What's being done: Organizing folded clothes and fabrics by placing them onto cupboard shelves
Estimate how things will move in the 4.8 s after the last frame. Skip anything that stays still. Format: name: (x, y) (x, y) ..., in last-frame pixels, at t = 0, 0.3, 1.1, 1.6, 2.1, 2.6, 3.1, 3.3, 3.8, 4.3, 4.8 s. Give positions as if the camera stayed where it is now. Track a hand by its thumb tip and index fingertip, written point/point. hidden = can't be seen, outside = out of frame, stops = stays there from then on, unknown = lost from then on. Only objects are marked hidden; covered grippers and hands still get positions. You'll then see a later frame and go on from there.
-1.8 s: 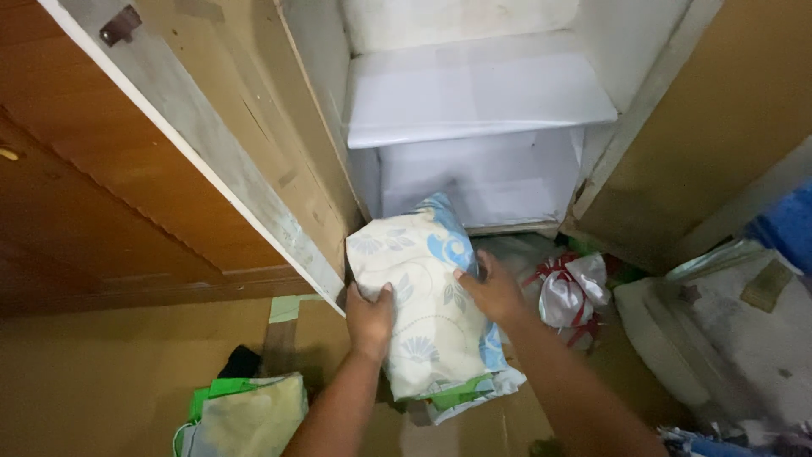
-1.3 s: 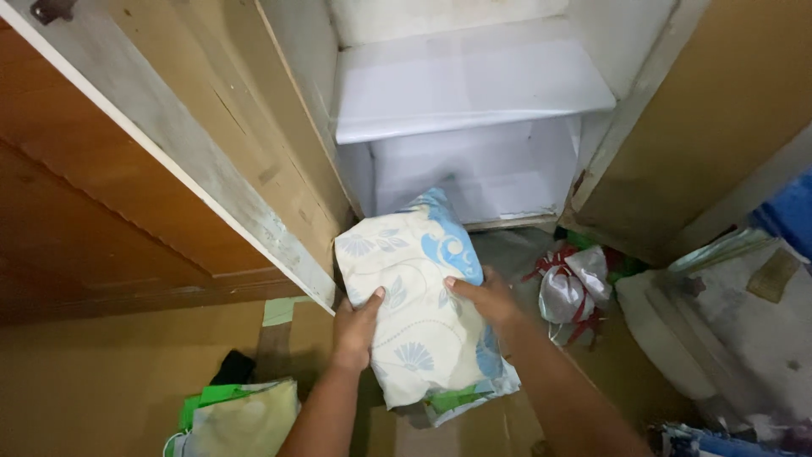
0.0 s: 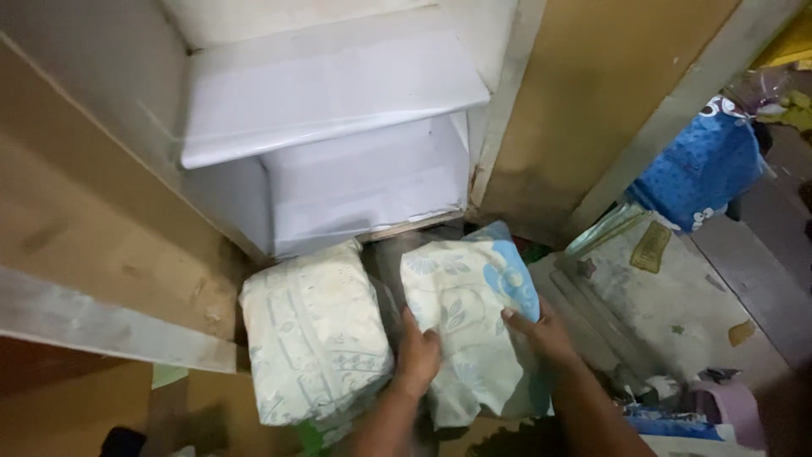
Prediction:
cream sheet with pale blue stripes: (315, 333) (315, 333) (315, 333) (315, 333) (322, 330) (321, 331) (319, 328) (318, 330) (329, 329) (340, 331) (376, 296)
left hand: (430, 330)/(407, 307) (433, 335)/(410, 298) (456, 352)/(452, 324) (405, 321)/(407, 301) (272, 336)/(240, 321) (272, 335)/(274, 324) (271, 336)/(257, 318) (264, 340)/(251, 315) (270, 329)/(252, 325) (281, 346)/(272, 312) (307, 300)/(320, 278)
right hand: (506, 312)/(510, 299) (493, 320)/(530, 298) (468, 345)/(473, 307) (413, 305)/(415, 283) (327, 316)/(358, 281) (318, 315)/(347, 285) (326, 307)/(336, 301) (329, 315)/(337, 292) (349, 315)/(354, 288) (375, 296)/(389, 289) (409, 280)/(406, 259)

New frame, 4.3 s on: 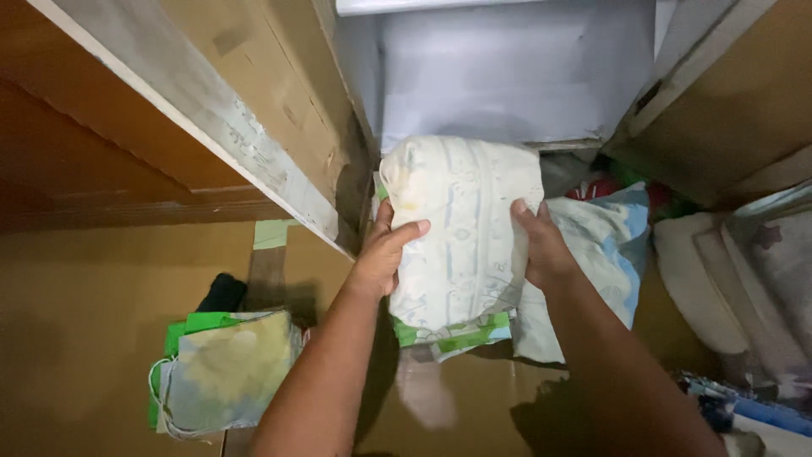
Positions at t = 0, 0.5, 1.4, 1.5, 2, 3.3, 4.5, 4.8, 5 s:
cream sheet with pale blue stripes: (459, 232) (526, 202) (607, 241) (605, 231) (613, 225) (616, 263) stops
green Hello Kitty cloth: (453, 334) (453, 334) (453, 334) (453, 334) (453, 334) (434, 260) (451, 267) (457, 257) (465, 256)
left hand: (424, 227)/(407, 192) (472, 182)/(474, 166) (587, 273)/(588, 227) (591, 280)/(594, 231) (604, 281)/(605, 230) (407, 258)/(393, 246) (435, 254)/(435, 244) (420, 232)/(434, 226) (422, 228)/(445, 225)
right hand: (520, 201)/(525, 200) (589, 188)/(575, 166) (613, 236)/(651, 195) (603, 234)/(631, 197) (612, 230)/(641, 199) (453, 257)/(468, 244) (474, 251)/(468, 232) (485, 239)/(469, 216) (498, 233)/(478, 205)

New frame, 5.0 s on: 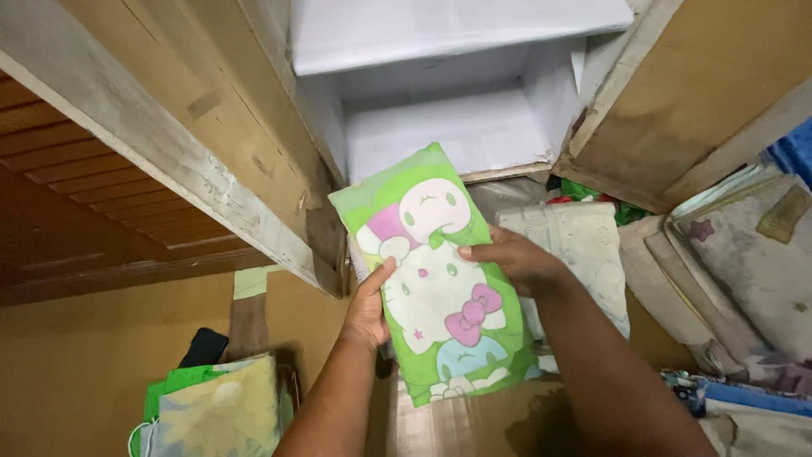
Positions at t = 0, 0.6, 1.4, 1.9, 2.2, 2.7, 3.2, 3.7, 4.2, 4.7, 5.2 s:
green Hello Kitty cloth: (434, 277) (468, 276) (517, 289) (492, 258) (473, 223) (450, 145) (462, 129) (460, 105) (460, 104) (464, 111) (464, 111)
left hand: (393, 260)/(415, 254) (437, 253)/(446, 246) (428, 232)/(438, 243) (411, 225)/(420, 227) (401, 196)/(411, 202) (398, 148)/(387, 141) (436, 169)/(425, 128) (428, 136)/(426, 101) (434, 128)/(425, 101) (433, 154)/(413, 131) (422, 192)/(396, 159)
right hand: (461, 252)/(441, 230) (510, 224)/(495, 210) (524, 244)/(492, 223) (584, 210)/(554, 213) (536, 224)/(529, 201) (507, 144)/(530, 110) (485, 169)/(478, 136) (498, 126)/(483, 106) (494, 119)/(484, 95) (482, 152)/(490, 124) (469, 177)/(475, 142)

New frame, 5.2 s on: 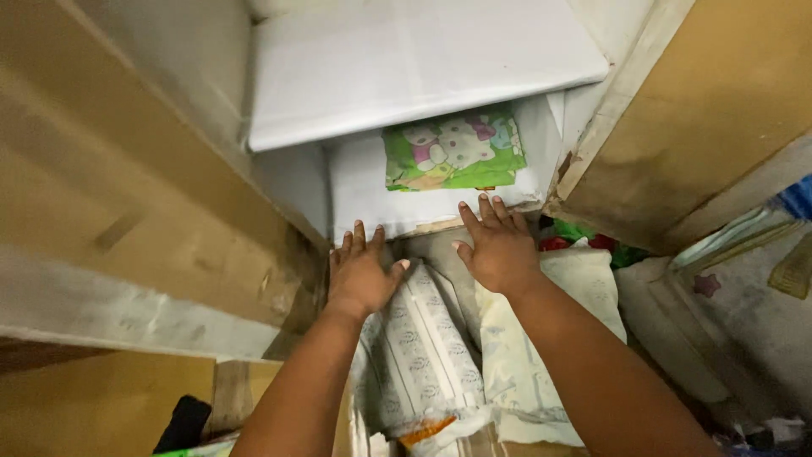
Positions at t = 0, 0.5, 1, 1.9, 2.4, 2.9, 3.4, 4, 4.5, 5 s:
white cloth with grey patterned bands: (421, 349) (421, 349) (408, 353) (439, 327) (462, 345) (446, 304) (460, 269) (455, 226) (445, 176) (445, 164)
left hand: (406, 263)/(377, 226) (381, 327)/(351, 289) (376, 364)/(351, 350) (374, 322)/(328, 282) (396, 318)/(403, 296) (372, 291)/(376, 290) (394, 268)/(369, 238) (397, 227)/(393, 201) (390, 177)/(394, 155) (387, 157)/(390, 143)
right hand: (458, 244)/(464, 204) (434, 302)/(445, 261) (417, 348)/(441, 307) (436, 338)/(433, 290) (483, 335)/(464, 314) (507, 319)/(493, 291) (514, 264)/(520, 241) (505, 224)/(515, 184) (489, 171)/(498, 134) (489, 144)/(498, 118)

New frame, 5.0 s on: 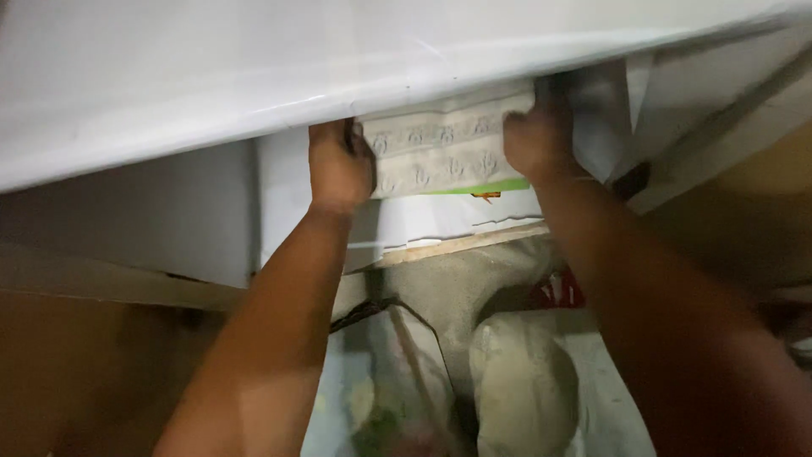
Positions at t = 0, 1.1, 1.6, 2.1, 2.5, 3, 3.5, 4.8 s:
white cloth with grey patterned bands: (444, 142) (447, 113) (456, 145) stops
pale blue rose-print cloth: (381, 394) (381, 394) (381, 394) (381, 394) (381, 394) (381, 394) (385, 381) (455, 378)
left hand: (350, 134)/(356, 109) (418, 143)/(402, 95) (399, 237)/(367, 186) (370, 278)/(323, 211) (335, 382)/(279, 305) (285, 456)/(255, 407) outside/(316, 445) outside
right hand: (515, 116)/(534, 73) (447, 139)/(474, 87) (466, 213)/(492, 153) (466, 270)/(504, 199) (462, 371)/(489, 302) outside/(409, 395) (396, 454)/(426, 396) outside

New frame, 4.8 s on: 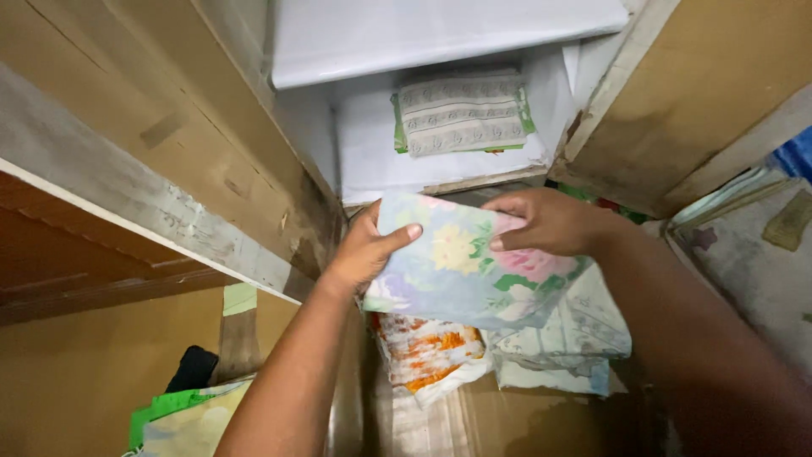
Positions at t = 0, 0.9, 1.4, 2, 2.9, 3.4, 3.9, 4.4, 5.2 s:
pale blue rose-print cloth: (467, 260) (524, 253) (533, 275) (529, 275) (533, 284) (591, 209) (561, 286) (553, 282) (553, 286)
left hand: (417, 229)/(416, 205) (471, 248)/(470, 239) (483, 279)/(468, 267) (536, 296)/(521, 255) (488, 256)/(489, 250) (506, 243)/(531, 218) (500, 296)/(527, 277) (576, 301)/(564, 249) (501, 249)/(499, 240)
right hand: (495, 248)/(478, 228) (589, 243)/(578, 235) (590, 258)/(607, 231) (546, 282)/(552, 245) (592, 268)/(585, 254) (688, 233)/(687, 213) (645, 302)/(634, 280) (592, 279)/(596, 243) (643, 250)/(642, 244)

